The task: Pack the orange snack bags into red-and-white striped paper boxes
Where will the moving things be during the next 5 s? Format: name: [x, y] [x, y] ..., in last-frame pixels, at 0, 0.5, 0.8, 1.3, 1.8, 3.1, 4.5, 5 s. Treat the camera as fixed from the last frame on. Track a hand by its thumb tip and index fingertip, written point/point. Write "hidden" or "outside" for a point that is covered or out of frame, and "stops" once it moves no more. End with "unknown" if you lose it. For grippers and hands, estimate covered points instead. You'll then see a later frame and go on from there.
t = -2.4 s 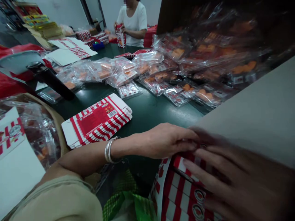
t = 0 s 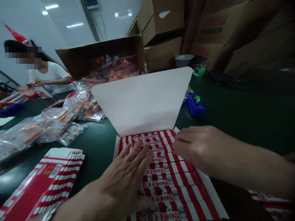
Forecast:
large red-and-white striped box with lid: [159, 172] [155, 162] [152, 157] [149, 149] [148, 142] [148, 145] [145, 149] [145, 152]

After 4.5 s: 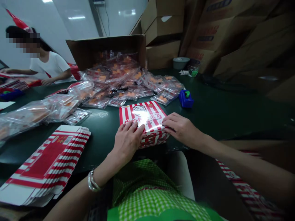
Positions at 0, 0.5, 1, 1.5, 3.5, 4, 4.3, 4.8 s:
large red-and-white striped box with lid: [144, 122] [144, 123] [145, 123] [146, 122] hidden hidden [145, 116] [144, 115]
left hand: [143, 133]/[143, 126] [143, 137]/[145, 130] [126, 138]/[130, 134] [124, 144]/[129, 141] unknown
right hand: [164, 128]/[162, 128] [163, 135]/[160, 131] [164, 135]/[157, 130] [164, 136]/[158, 131] [195, 92]/[194, 94] [192, 99]/[190, 101] unknown

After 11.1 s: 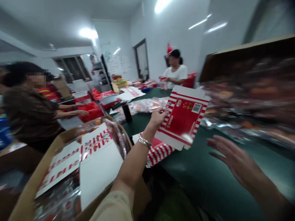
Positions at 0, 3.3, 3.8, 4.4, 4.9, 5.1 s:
small red-and-white striped paper carton: [183, 117] hidden outside outside outside outside

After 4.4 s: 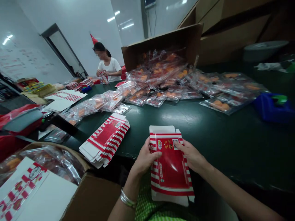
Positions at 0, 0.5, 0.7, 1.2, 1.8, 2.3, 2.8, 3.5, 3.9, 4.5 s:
small red-and-white striped paper carton: [170, 163] [179, 149] [182, 145] [193, 151] [182, 150] [187, 149] [187, 149] [189, 154] [189, 149] [191, 159]
left hand: [164, 150]/[157, 135] [174, 152]/[164, 137] [179, 145]/[171, 137] [185, 142]/[184, 138] [171, 133]/[170, 129] [177, 133]/[170, 127] [172, 129]/[171, 131] [176, 130]/[174, 133] [178, 127]/[176, 130] [181, 134]/[181, 138]
right hand: [171, 139]/[167, 137] [185, 130]/[182, 127] [196, 141]/[187, 132] [207, 142]/[198, 136] [193, 135]/[197, 134] [196, 136]/[198, 130] [196, 130]/[199, 136] [193, 133]/[192, 138] [190, 127]/[193, 131] [196, 138]/[201, 144]

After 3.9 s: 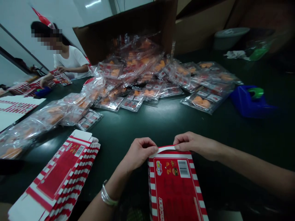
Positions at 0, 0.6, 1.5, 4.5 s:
small red-and-white striped paper carton: [175, 186] [179, 205] [188, 220] [181, 194]
blue tape dispenser: [251, 101] [251, 101] [251, 101] [212, 111]
left hand: [158, 149]/[157, 151] [162, 160]/[164, 164] [165, 169]/[164, 157] [163, 163]/[159, 163]
right hand: [173, 149]/[177, 151] [182, 167]/[188, 172] [183, 171]/[190, 180] [239, 106]/[236, 106]

